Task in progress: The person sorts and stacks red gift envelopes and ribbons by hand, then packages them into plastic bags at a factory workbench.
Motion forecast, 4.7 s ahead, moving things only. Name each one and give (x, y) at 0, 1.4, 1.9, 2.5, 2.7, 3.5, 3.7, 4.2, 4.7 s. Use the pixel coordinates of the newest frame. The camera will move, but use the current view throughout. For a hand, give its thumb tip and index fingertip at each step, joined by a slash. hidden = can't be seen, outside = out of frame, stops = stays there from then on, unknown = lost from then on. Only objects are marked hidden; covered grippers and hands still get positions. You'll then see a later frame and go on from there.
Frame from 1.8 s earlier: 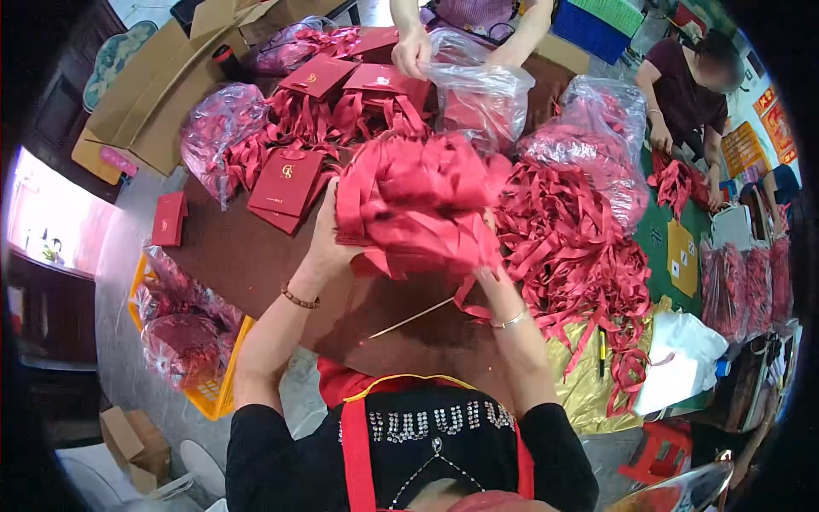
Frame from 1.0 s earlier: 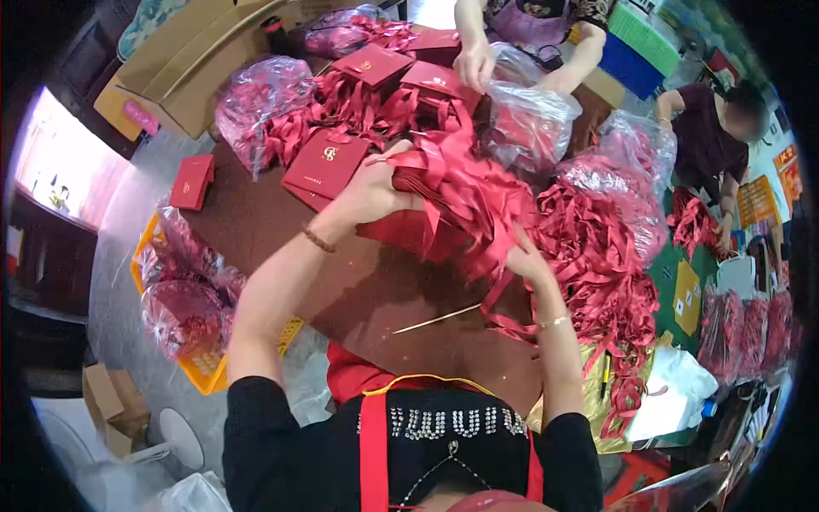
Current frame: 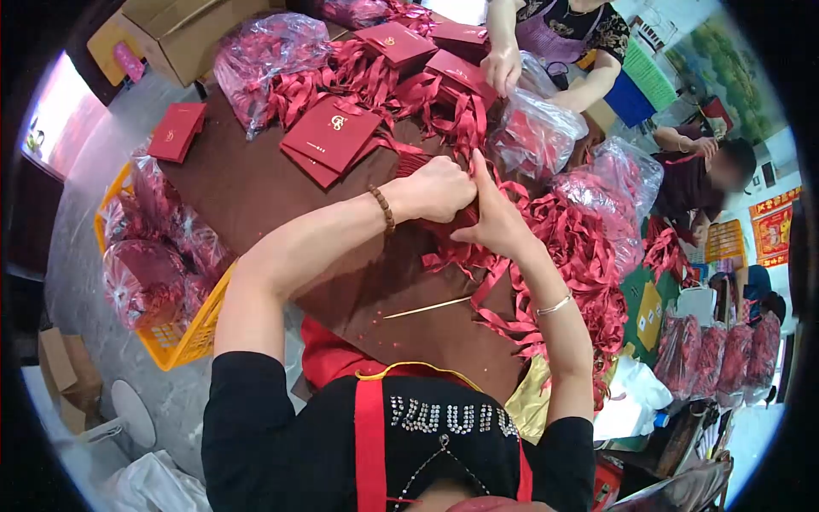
thick stack of red gift envelopes with ribbons: (442, 205) (429, 198) (444, 203) (443, 204) (452, 210) (444, 205) (446, 207) (462, 206) (577, 115)
left hand: (446, 206)/(447, 197) (419, 235)/(405, 143) (433, 210)/(425, 168) (421, 213)/(418, 167) (430, 220)/(428, 160) (425, 210)/(420, 168) (427, 205)/(430, 163) (451, 205)/(476, 154) (529, 35)/(547, 58)
right hand: (457, 240)/(478, 153) (450, 236)/(456, 171) (454, 221)/(475, 148) (494, 177)/(507, 161) (524, 183)/(504, 162) (510, 183)/(486, 165) (489, 173)/(511, 136) (463, 233)/(483, 178) (592, 133)/(593, 116)

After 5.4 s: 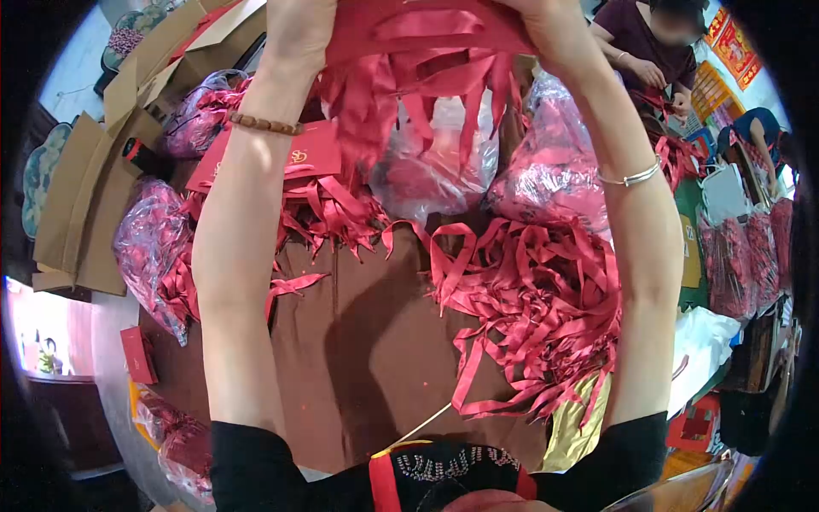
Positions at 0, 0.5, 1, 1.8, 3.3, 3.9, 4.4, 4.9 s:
thick stack of red gift envelopes with ribbons: (422, 32) (438, 33) (454, 117) (446, 140) (429, 168) (430, 136) stops
stack of red gift envelopes with ribbons: (308, 154) (308, 154) (308, 154) (308, 154) (308, 154) (308, 154) (318, 145) (298, 178)
clear plastic packing bag: (435, 166) (416, 184) (421, 228) (460, 209) (439, 183) (373, 166) stops
left hand: outside outside (437, 118)/(441, 117) (437, 138)/(428, 113) (434, 119)/(415, 89) (229, 194)/(236, 188) (302, 164)/(295, 147) (284, 209)/(267, 182)
right hand: outside (386, 181)/(405, 189) (426, 240)/(426, 228) (456, 234)/(445, 229) (438, 159)/(441, 154) (335, 202)/(335, 189) (322, 154)/(325, 160) (314, 189)/(320, 183)

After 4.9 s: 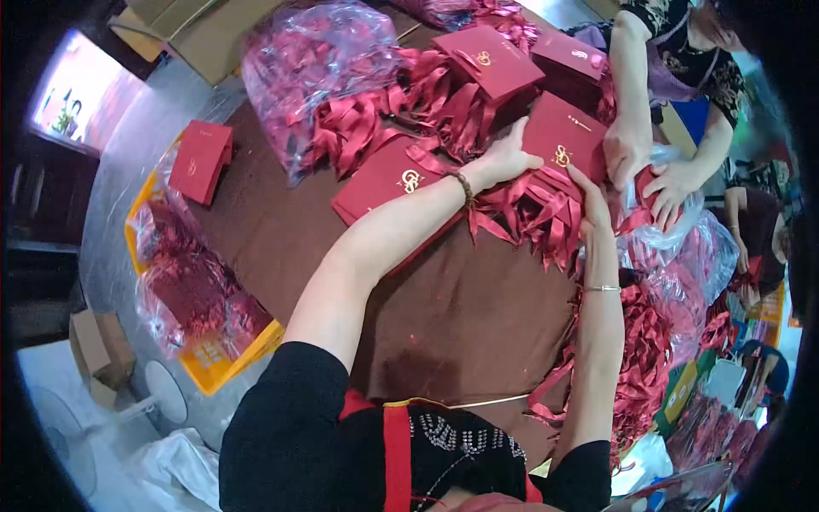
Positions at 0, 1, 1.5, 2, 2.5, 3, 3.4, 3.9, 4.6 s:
stack of red gift envelopes with ribbons: (563, 143) (551, 284) (595, 254) (507, 219) (508, 210) (513, 243) (524, 257) (517, 260) (542, 277)
thin stack of red gift envelopes with ribbons: (390, 189) (370, 279) (385, 271) (418, 334) (507, 292) hidden hidden hidden hidden
left hand: (540, 157)/(528, 116) (336, 279)/(344, 244) (350, 284)/(367, 254) (380, 346)/(395, 340) (487, 282)/(513, 272) (490, 275)/(449, 177) (512, 288)/(478, 201) (433, 147)/(458, 121) (525, 290)/(533, 200)
right hand: (571, 166)/(566, 160) (572, 308)/(576, 272) (618, 285)/(643, 237) (526, 250)/(546, 186) (516, 251)/(538, 193) (524, 245)/(541, 181) (537, 249)/(538, 188) (526, 314)/(541, 217) (542, 301)/(598, 213)

